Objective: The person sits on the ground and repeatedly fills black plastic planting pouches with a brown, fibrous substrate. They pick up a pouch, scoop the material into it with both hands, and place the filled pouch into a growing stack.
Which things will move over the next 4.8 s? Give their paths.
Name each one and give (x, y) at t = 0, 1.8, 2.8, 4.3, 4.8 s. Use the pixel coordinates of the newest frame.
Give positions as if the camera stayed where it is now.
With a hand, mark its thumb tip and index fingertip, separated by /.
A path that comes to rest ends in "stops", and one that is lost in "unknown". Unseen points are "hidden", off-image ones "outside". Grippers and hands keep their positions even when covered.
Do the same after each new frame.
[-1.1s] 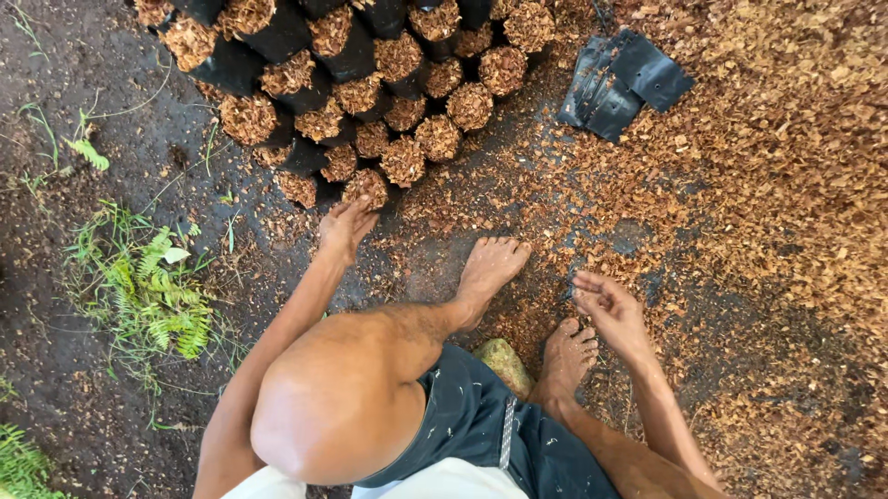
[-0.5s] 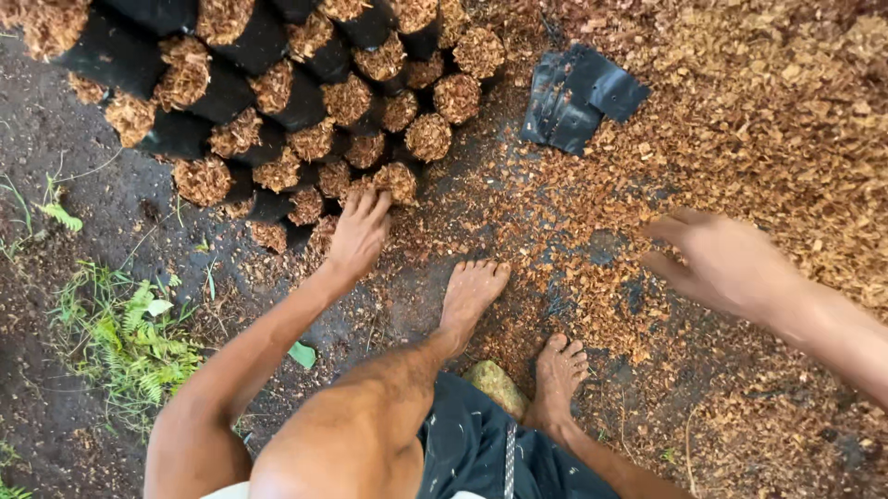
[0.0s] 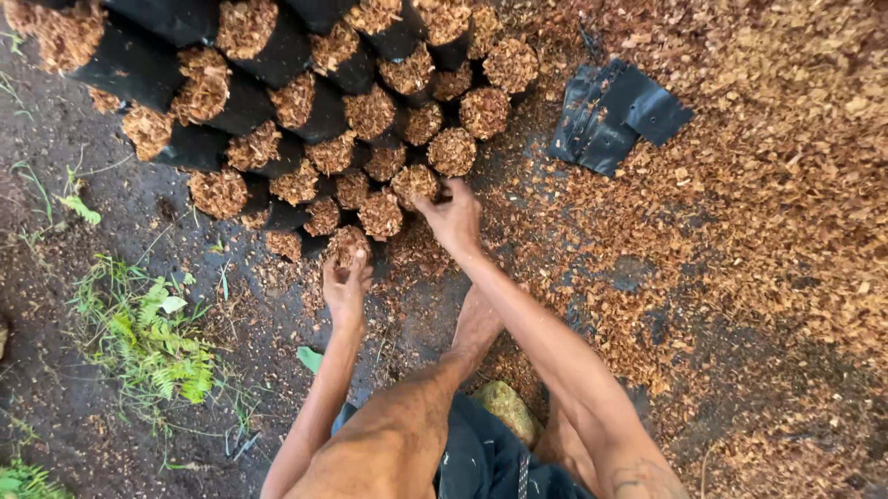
black plastic planting pouch: (649, 105) (660, 124) (743, 425) (710, 366) (701, 352)
left hand: (361, 252)/(342, 257) (370, 276)/(379, 283) (701, 397)/(704, 386) (669, 359)/(693, 355) (663, 346)/(683, 342)
right hand: (415, 201)/(441, 187) (643, 123)/(652, 111) (732, 431)/(763, 408) (716, 374)/(733, 370) (680, 368)/(684, 358)

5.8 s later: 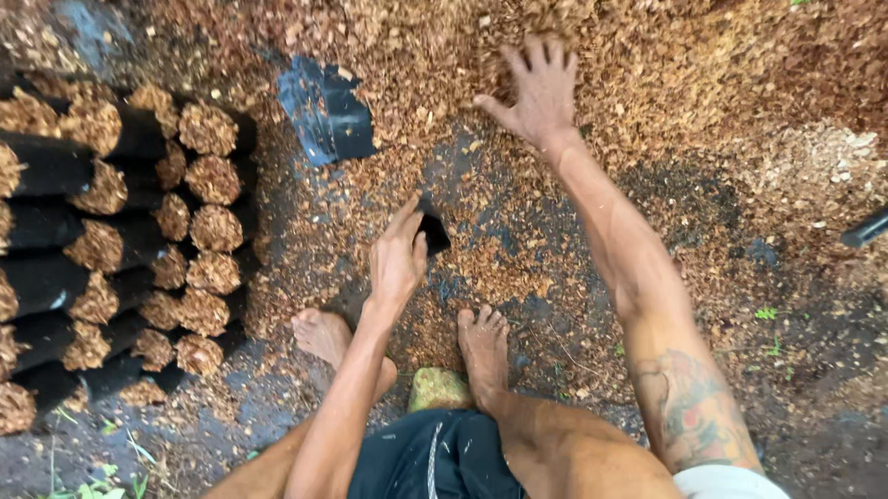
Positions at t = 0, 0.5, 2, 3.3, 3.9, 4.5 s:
black plastic planting pouch: (430, 233) (459, 225) (454, 221) (442, 226) (454, 223) (439, 225)
left hand: (424, 228)/(425, 213) (444, 244)/(458, 211) (438, 241)/(439, 210) (446, 252)/(448, 239) (425, 228)/(447, 211) (416, 232)/(442, 214)
right hand: (476, 96)/(503, 46) (493, 218)/(494, 198) (492, 260)/(489, 239) (499, 249)/(534, 238) (452, 254)/(455, 221) (448, 227)/(432, 224)

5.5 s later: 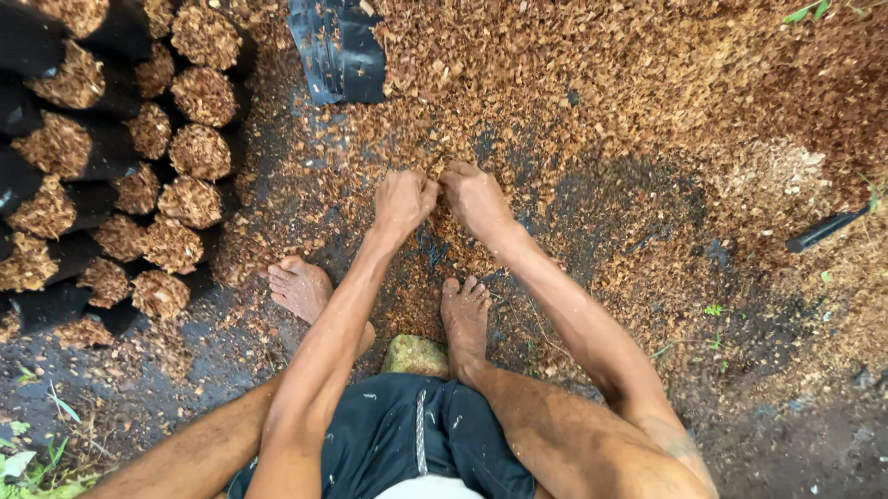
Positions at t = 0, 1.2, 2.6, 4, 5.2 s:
black plastic planting pouch: (440, 191) (449, 179) (448, 172) (446, 186) (448, 183)
left hand: (426, 190)/(424, 208) (441, 177)/(440, 164) (440, 167)/(440, 166) (430, 189)/(429, 170) (451, 195)/(434, 162)
right hand: (452, 190)/(442, 185) (449, 174)/(454, 159) (454, 168)/(459, 143) (461, 247)/(457, 229) (463, 198)/(473, 170)

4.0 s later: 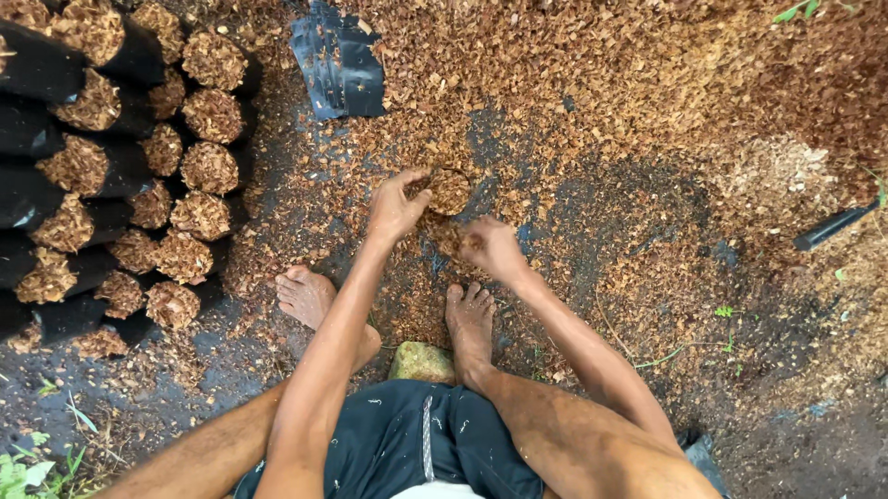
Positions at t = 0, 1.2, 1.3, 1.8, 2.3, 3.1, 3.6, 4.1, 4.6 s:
black plastic planting pouch: (445, 193) (447, 189) (437, 188) (231, 346) (154, 340) (159, 342) stops
black plastic planting pouch: hidden hidden hidden hidden hidden (339, 77) (347, 82) (472, 175) (502, 186)
left hand: (430, 196)/(429, 178) (450, 201)/(433, 169) (439, 202)/(425, 167) (212, 363)/(219, 327) (300, 276)/(296, 271) (254, 281)/(239, 294) (368, 111)/(360, 120) (448, 184)/(447, 191) (486, 202)/(465, 203)
right hand: (462, 252)/(458, 235) (461, 204)/(472, 177) (464, 208)/(467, 179) (461, 251)/(458, 232) (468, 250)/(467, 230) (459, 259)/(484, 219) (458, 243)/(457, 228) (451, 218)/(457, 199) (486, 214)/(494, 197)

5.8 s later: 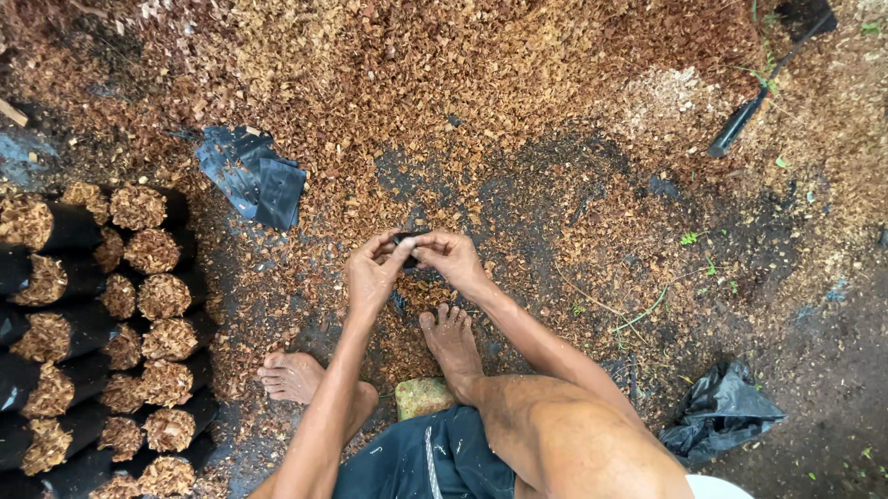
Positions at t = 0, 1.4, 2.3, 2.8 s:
black plastic planting pouch: (411, 249) (415, 235) (297, 238) (362, 224)
left hand: (409, 245)/(399, 233) (394, 251)/(407, 246) (284, 260)/(292, 244) (349, 250)/(355, 227)
right hand: (414, 251)/(412, 238) (432, 237)/(432, 222) (352, 229)/(328, 217) unknown

